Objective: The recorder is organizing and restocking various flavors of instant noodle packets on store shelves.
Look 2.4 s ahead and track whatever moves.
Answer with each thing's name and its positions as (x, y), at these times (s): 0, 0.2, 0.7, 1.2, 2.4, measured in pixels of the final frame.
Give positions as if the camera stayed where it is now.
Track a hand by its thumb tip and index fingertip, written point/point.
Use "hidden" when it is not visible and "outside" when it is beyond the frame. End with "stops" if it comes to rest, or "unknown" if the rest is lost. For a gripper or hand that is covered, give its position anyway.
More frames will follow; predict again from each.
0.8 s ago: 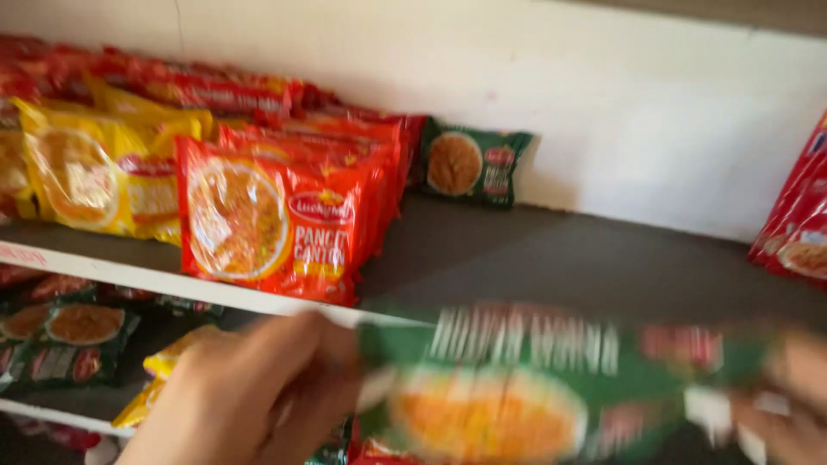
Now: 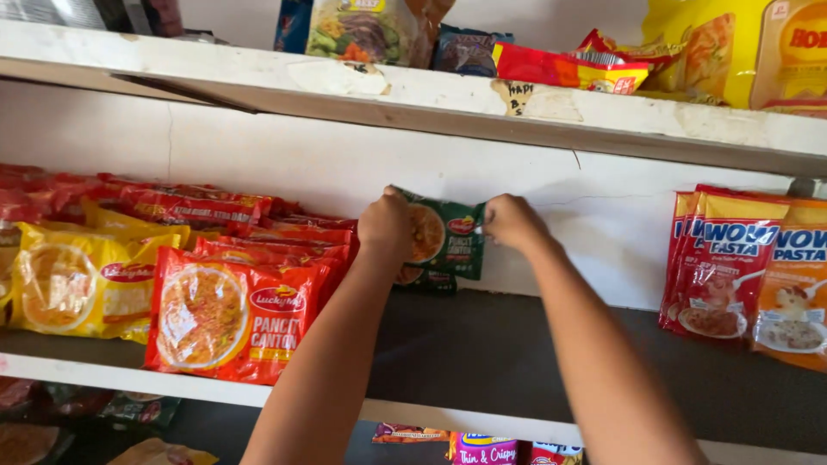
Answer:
green Pancit Canton noodle packet: (439, 236) (432, 249) (428, 263) hidden (448, 260)
left hand: (401, 228)/(387, 203) (392, 229)/(382, 212) (396, 237)/(392, 236) (464, 207)/(455, 180) outside
right hand: (484, 230)/(488, 231) (475, 239)/(476, 244) (470, 259)/(471, 263) (486, 255)/(495, 247) outside

